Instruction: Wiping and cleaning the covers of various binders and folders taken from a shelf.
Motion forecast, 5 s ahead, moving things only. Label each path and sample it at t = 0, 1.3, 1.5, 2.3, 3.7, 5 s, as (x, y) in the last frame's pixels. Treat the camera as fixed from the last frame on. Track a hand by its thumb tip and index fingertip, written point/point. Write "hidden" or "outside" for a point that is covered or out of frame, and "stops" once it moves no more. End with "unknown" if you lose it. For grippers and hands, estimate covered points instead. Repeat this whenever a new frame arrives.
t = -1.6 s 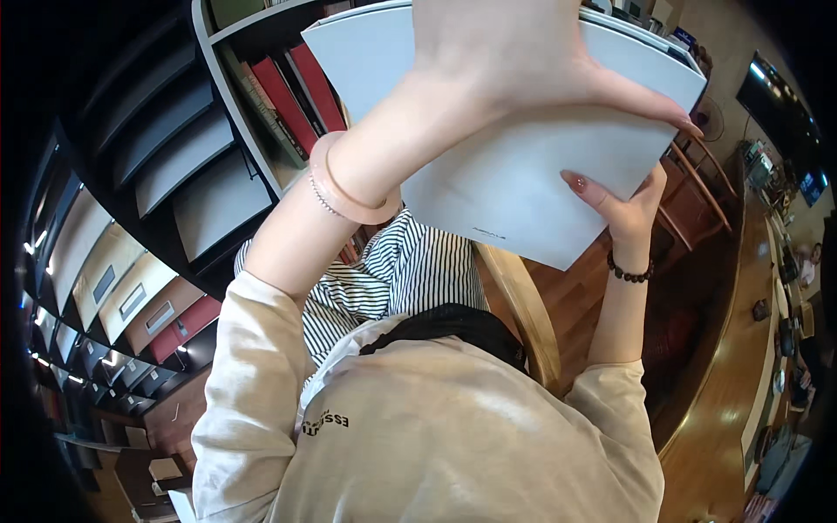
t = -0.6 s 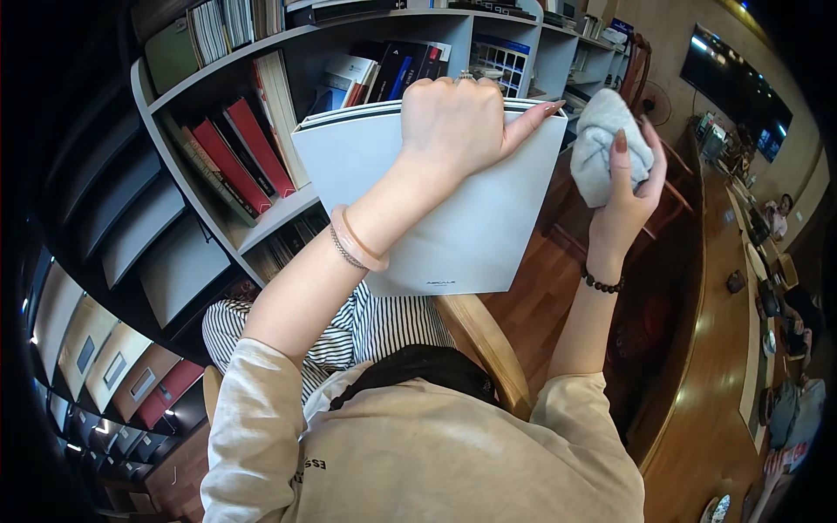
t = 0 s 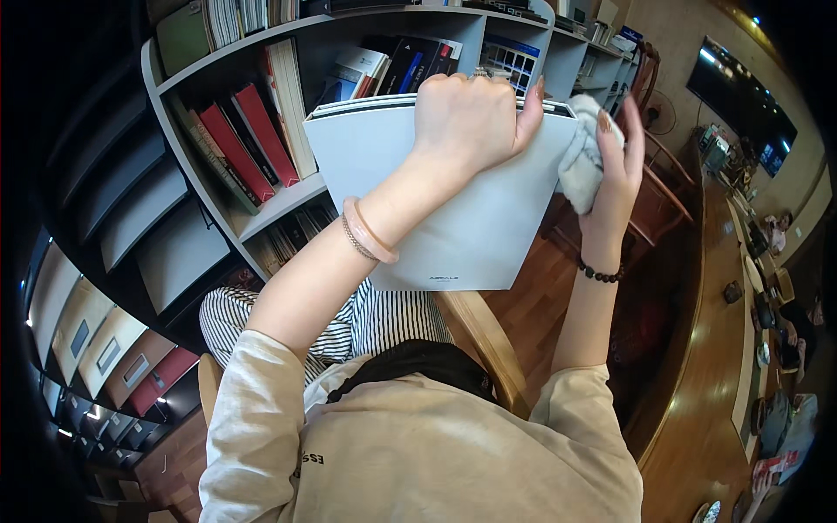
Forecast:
large light gray binder: (445, 196) (441, 202) (444, 202) (450, 194) (423, 193) (445, 197)
white cleaning cloth: (585, 154) (539, 245) (529, 275) (549, 236) (577, 165) (566, 145)
left hand: (532, 93)/(488, 114) (529, 92)/(484, 113) (535, 91)/(490, 112) (548, 94)/(502, 115) (388, 124)/(371, 120) (311, 116)/(370, 122)
right hand: (615, 125)/(608, 102) (556, 205)/(550, 191) (541, 235)/(534, 225) (564, 201)/(558, 185) (590, 129)/(590, 129) (553, 144)/(592, 133)

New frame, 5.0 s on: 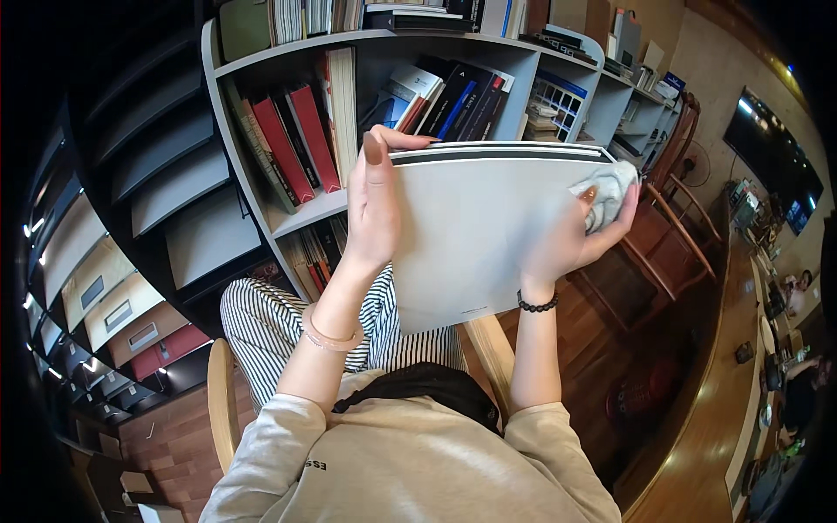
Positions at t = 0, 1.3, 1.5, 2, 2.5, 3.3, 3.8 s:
large light gray binder: (487, 235) (478, 229) (481, 231) (475, 228) (475, 229) (468, 229) (465, 229)
white cleaning cloth: (604, 196) (545, 189) (430, 208) (441, 209) (423, 229) (469, 245) (543, 237)
left hand: (371, 138)/(424, 151) (389, 137)/(421, 136) (394, 136)/(424, 135) (397, 134)/(428, 136) (395, 134)/(426, 135) (393, 139)/(423, 139) (387, 139)/(416, 146)
right hand: (592, 194)/(630, 186) (524, 198)/(575, 171) (426, 241)/(424, 204) (446, 234)/(432, 198) (437, 250)/(418, 220) (464, 268)/(478, 230) (545, 258)/(585, 257)

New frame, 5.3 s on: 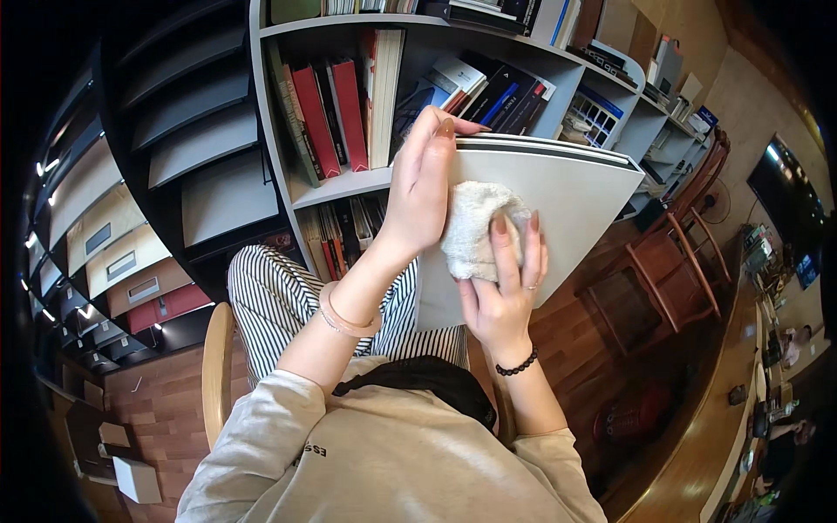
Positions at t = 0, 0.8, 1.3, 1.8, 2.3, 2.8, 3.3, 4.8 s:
white cleaning cloth: (481, 230) (568, 229) (575, 225) (578, 252) (547, 246) (561, 245) (506, 242) (438, 299)
left hand: (447, 126)/(470, 137) (431, 134)/(458, 138) (434, 133)/(461, 138) (434, 131)/(462, 137) (431, 136)/(466, 134) (434, 126)/(462, 127) (442, 116)/(467, 122) (430, 118)/(461, 119)
right hand: (458, 272)/(481, 262) (533, 244)/(544, 238) (555, 245)/(564, 240) (550, 256)/(556, 254) (528, 265)/(536, 258) (521, 266)/(532, 255) (489, 272)/(500, 265) (447, 325)/(450, 324)

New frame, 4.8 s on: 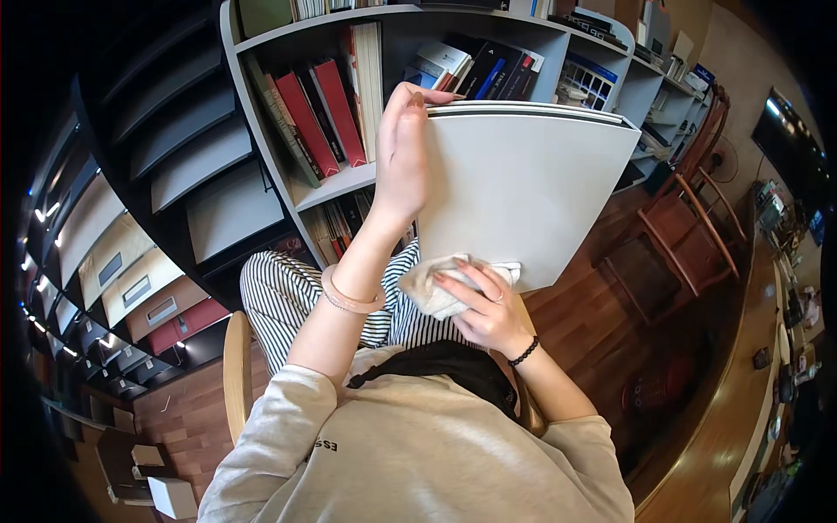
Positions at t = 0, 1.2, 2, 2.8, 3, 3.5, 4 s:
large light gray binder: (510, 199) (510, 204) (508, 201) (515, 204) (515, 201) (528, 197) (536, 192)
white cleaning cloth: (449, 284) (498, 268) (513, 267) (509, 280) (499, 281) (583, 261) hidden
left hand: (411, 104)/(445, 101) (416, 99)/(449, 102) (422, 101)/(451, 102) (435, 100)/(459, 106) (435, 101)/(457, 109) (465, 99)/(473, 104) (494, 61)/(504, 83)
right hand: (460, 309)/(463, 308) (501, 293)/(500, 294) (514, 284)/(534, 270) (514, 299)/(519, 279) (505, 299)/(509, 278) (610, 236)/(597, 213) (591, 247)/(595, 226)

